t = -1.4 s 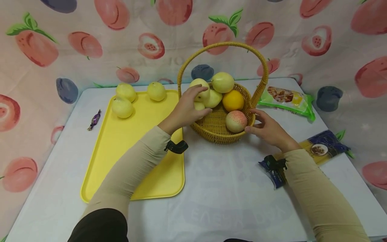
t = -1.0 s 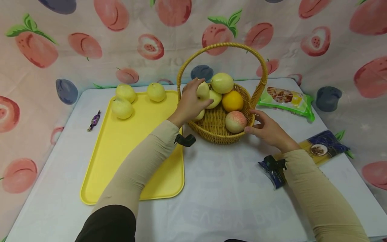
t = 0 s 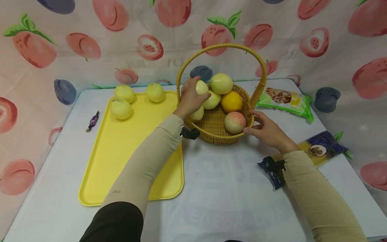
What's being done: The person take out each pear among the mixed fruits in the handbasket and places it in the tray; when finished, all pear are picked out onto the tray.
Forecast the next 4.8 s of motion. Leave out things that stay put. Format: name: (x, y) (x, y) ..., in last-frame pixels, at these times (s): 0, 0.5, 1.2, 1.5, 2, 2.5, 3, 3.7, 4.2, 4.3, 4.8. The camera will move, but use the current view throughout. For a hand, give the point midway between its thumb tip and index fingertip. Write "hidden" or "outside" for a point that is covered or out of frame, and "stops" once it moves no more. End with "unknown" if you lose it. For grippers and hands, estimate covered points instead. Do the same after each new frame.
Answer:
pale yellow-green pear: (199, 89) (200, 90) (206, 94) (206, 103) (192, 113) (165, 114) (151, 109) stops
left hand: (206, 85) (205, 85) (210, 89) (211, 100) (198, 110) (169, 111) (155, 106) stops

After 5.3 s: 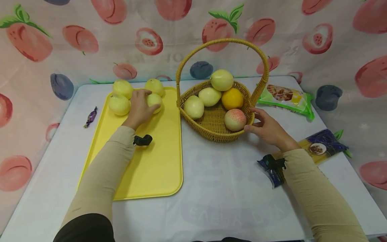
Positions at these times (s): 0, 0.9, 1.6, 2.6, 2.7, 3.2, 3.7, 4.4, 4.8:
left hand: (156, 99) (156, 97) (166, 91) (220, 92) (222, 90) (225, 76) (223, 75) (225, 78) (228, 78)

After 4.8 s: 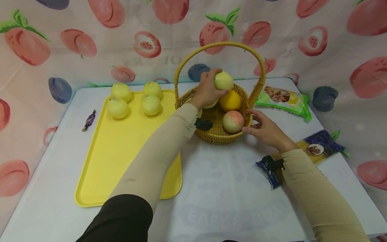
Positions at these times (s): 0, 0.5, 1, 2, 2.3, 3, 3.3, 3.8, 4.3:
pale yellow-green pear: (223, 82) (227, 90) (220, 109) (177, 129) (163, 128) (131, 127) (120, 127) (111, 126) (109, 125)
left hand: (226, 80) (227, 89) (221, 107) (179, 128) (165, 128) (134, 126) (122, 125) (113, 123) (110, 118)

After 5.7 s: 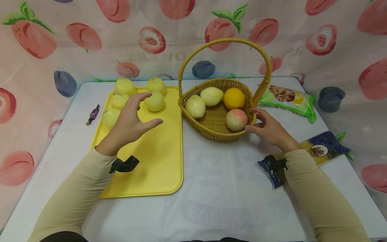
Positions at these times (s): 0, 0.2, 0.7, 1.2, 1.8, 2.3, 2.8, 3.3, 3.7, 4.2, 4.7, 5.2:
pale yellow-green pear: (195, 106) (195, 106) (195, 106) (195, 106) (195, 106) (197, 107) (199, 110) (204, 114) (207, 115) (207, 113) (210, 110) (206, 106)
left hand: (158, 108) (169, 111) (191, 113) (207, 111) (211, 103) (211, 99) (210, 97) (211, 104) (214, 108) (213, 107) (216, 105) (211, 102)

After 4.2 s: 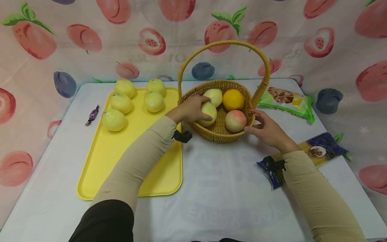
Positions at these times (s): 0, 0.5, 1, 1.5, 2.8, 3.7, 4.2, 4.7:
pale yellow-green pear: (206, 114) (209, 111) (205, 107) (182, 114) (149, 121) (149, 119) stops
left hand: (213, 108) (215, 106) (210, 103) (185, 110) (152, 117) (151, 114) (153, 112) (160, 107)

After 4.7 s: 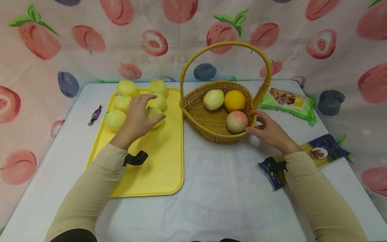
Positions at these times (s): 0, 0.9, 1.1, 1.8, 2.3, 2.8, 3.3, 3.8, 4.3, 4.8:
pale yellow-green pear: (213, 99) (213, 99) (214, 99) (215, 101) (216, 107) (219, 110) (217, 107) (216, 102) (215, 104) (209, 108)
left hand: (162, 107) (219, 104) (219, 101) (218, 100) (220, 104) (222, 108) (220, 106) (221, 101) (220, 101) (212, 105)

